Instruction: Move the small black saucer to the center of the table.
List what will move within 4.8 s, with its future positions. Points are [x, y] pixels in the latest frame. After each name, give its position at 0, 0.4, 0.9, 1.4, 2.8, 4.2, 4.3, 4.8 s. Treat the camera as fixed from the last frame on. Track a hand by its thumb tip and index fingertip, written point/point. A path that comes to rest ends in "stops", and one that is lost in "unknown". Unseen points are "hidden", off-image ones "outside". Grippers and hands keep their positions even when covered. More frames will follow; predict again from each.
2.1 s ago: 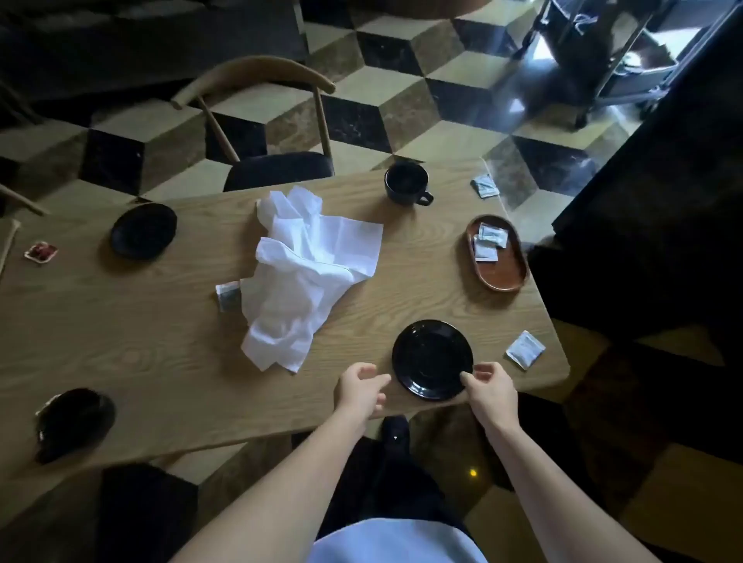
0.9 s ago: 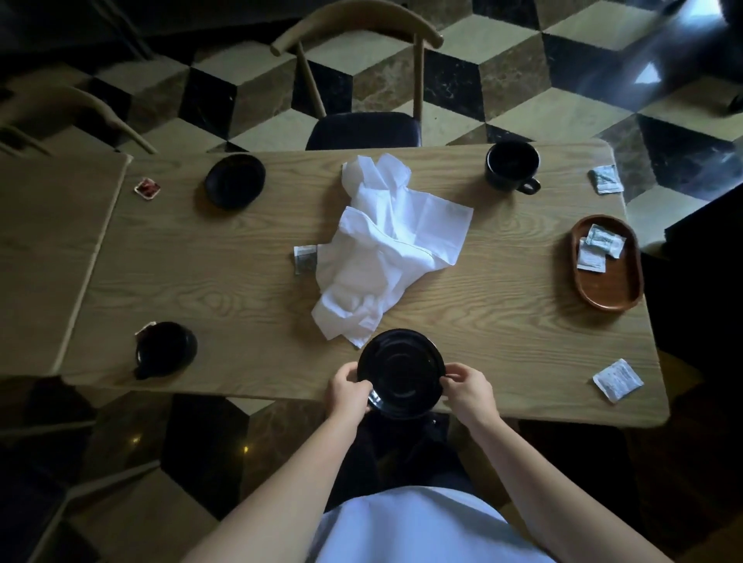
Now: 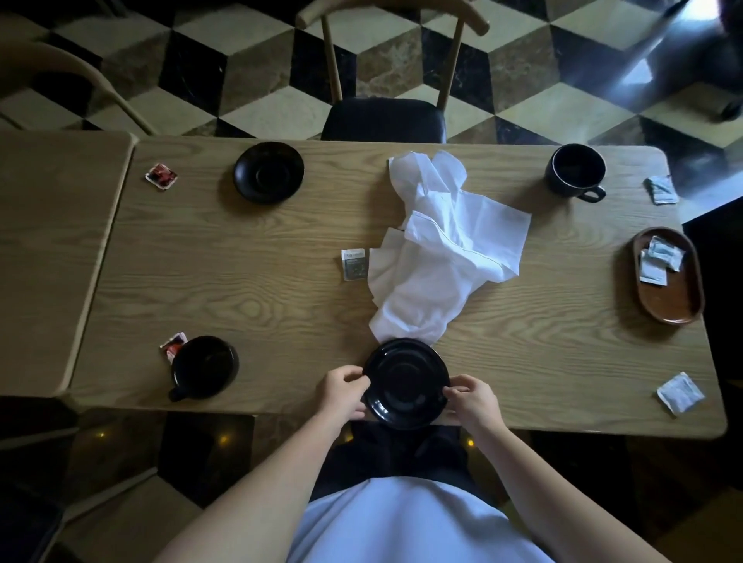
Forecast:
small black saucer: [269, 173] [269, 173] [269, 173] [271, 174] [416, 172] [413, 172] [412, 170] [415, 161]
left hand: [366, 381]/[365, 370] [367, 381]/[365, 379] [279, 251]/[283, 250] [253, 197]/[244, 195] [390, 172]/[390, 169] [390, 172]/[392, 183] [382, 176]/[385, 186] [239, 309]/[243, 309]
right hand: [446, 395]/[440, 389] [446, 392]/[440, 390] [384, 224]/[363, 220] [294, 164]/[303, 178] [442, 182]/[442, 182] [439, 178]/[436, 189] [445, 170]/[448, 177] [306, 260]/[300, 254]

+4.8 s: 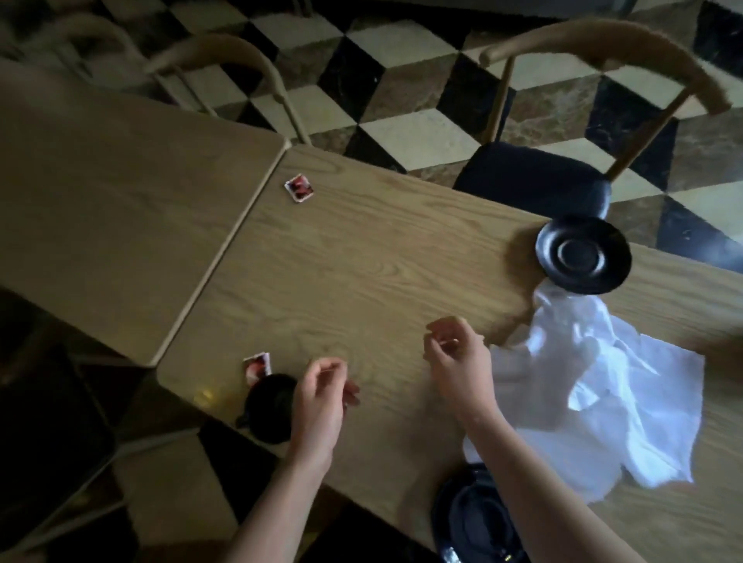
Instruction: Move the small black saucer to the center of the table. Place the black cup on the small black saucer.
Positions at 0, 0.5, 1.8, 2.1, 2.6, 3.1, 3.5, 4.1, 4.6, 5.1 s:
black cup: [272, 409] [253, 413] outside outside [501, 550] [499, 544] [497, 536] stops
black cup: outside outside outside outside outside outside outside outside outside [675, 239]
left hand: [341, 366]/[345, 368] [249, 408]/[241, 404] [484, 551]/[463, 513] [477, 542]/[461, 511] [471, 532]/[459, 506] [472, 527]/[455, 503] [585, 457]/[571, 466] outside outside [650, 228]/[656, 232]
right hand: [430, 341]/[427, 333] [305, 404]/[312, 385] outside/[519, 551] outside/[516, 543] outside/[513, 534] outside/[515, 549] [628, 550]/[626, 552] outside outside [705, 268]/[690, 250]

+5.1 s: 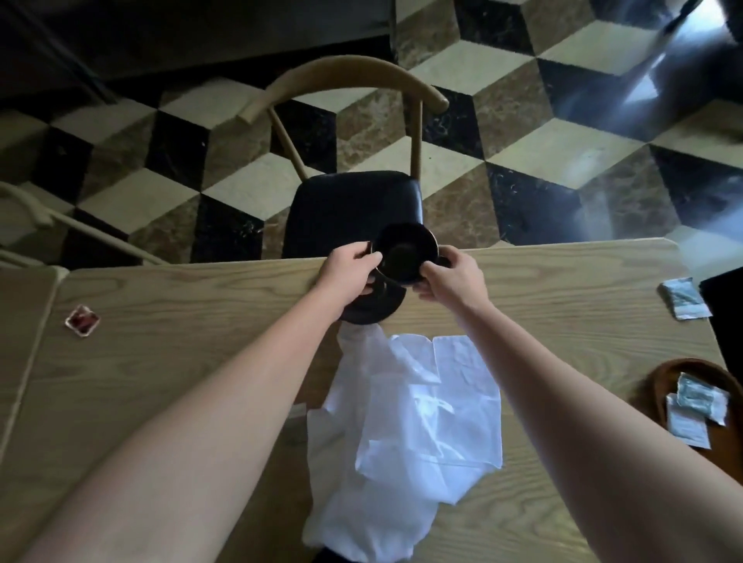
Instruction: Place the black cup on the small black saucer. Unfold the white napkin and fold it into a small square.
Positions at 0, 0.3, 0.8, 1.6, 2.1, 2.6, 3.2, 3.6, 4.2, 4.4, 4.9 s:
black cup: [405, 253] [364, 265] [368, 276] stops
white cloth napkin: [418, 412] [418, 412] [418, 412] [418, 412] [418, 412] [411, 401] [415, 414] [398, 424] [366, 478] [361, 496] [362, 521]
left hand: [377, 255]/[384, 257] [332, 267]/[336, 278] [333, 277]/[333, 292] [334, 273]/[338, 288] [343, 368]/[338, 370] [376, 450]/[362, 461] [390, 426]/[399, 437] [337, 456]/[321, 467] outside outside outside
right hand: [429, 274]/[419, 259] [389, 277]/[378, 266] [395, 286]/[384, 273] [379, 279]/[381, 265] [393, 362]/[410, 351] [368, 481]/[380, 444] outside outside outside outside outside

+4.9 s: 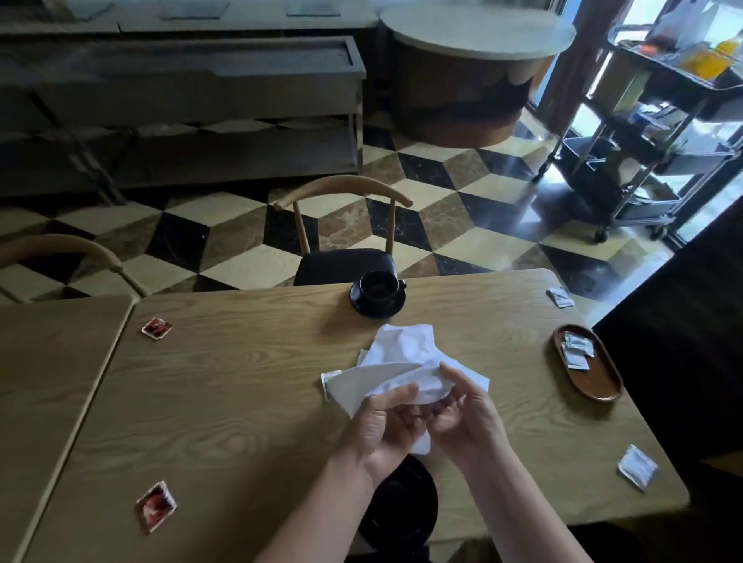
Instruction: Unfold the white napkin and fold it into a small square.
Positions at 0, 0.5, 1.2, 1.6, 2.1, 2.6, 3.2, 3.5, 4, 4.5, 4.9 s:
white cloth napkin: [406, 374] [431, 345] [327, 282] [170, 322] [142, 255] [167, 346] [209, 418] [208, 418] [189, 385] [206, 367] [226, 370]
left hand: [425, 387]/[428, 379] [388, 306]/[382, 314] [189, 227]/[204, 231] outside/[31, 251] outside/[23, 199] [74, 395]/[68, 386] [76, 537]/[78, 540] [73, 536]/[74, 538] [64, 426]/[68, 423] [101, 346]/[98, 351] [140, 338]/[141, 339]
right hand: [432, 366]/[423, 366] [507, 321]/[515, 343] [423, 209]/[410, 219] [268, 248]/[243, 247] [226, 203]/[221, 205] [249, 367]/[249, 367] [280, 517]/[283, 516] [284, 501]/[284, 500] [290, 404]/[285, 401] [295, 333]/[294, 334] [305, 323]/[306, 329]

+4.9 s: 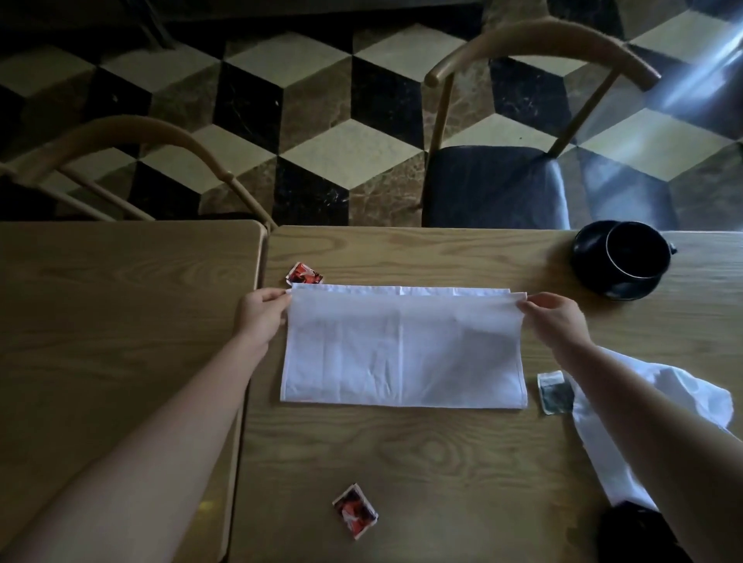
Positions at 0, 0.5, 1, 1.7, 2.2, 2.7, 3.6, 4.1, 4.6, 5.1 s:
white cloth napkin: [403, 347] [403, 344] [402, 343] [403, 343] [403, 344] [401, 352] [431, 270] [394, 402] [397, 381] [396, 320]
left hand: [292, 296]/[291, 295] [293, 288]/[287, 286] [376, 394]/[381, 394] [297, 381]/[301, 391] [476, 416]/[485, 419] [467, 406]/[465, 408] [322, 192]/[324, 180] [334, 461]/[337, 460] [347, 464]/[343, 450] [345, 273]/[342, 275]
right hand: [520, 301]/[518, 307] [511, 291]/[522, 303] [390, 400]/[383, 397] [499, 400]/[491, 400] [473, 300]/[481, 280] [458, 326]/[480, 322] [556, 173]/[547, 187] [462, 474]/[463, 484] [470, 469]/[472, 453] [448, 284]/[451, 290]

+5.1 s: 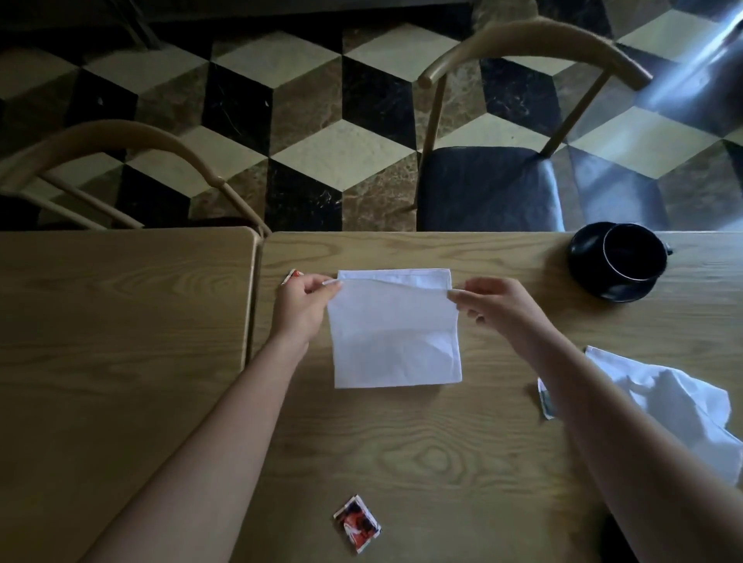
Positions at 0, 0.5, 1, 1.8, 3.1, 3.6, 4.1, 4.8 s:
white cloth napkin: [395, 330] [397, 328] [398, 324] [398, 329] [398, 459] [400, 439] stops
left hand: [341, 283]/[338, 285] [346, 271]/[340, 273] [383, 377]/[388, 375] [351, 374]/[345, 382] [340, 516]/[342, 490] [347, 413]/[344, 417] [356, 422]/[347, 415] [356, 447]/[357, 451]
right hand: [447, 293]/[450, 298] [441, 267]/[446, 268] [391, 376]/[386, 373] [449, 371]/[461, 391] [473, 489]/[468, 489] [456, 426]/[457, 426] [441, 426]/[446, 423] [450, 457]/[433, 455]

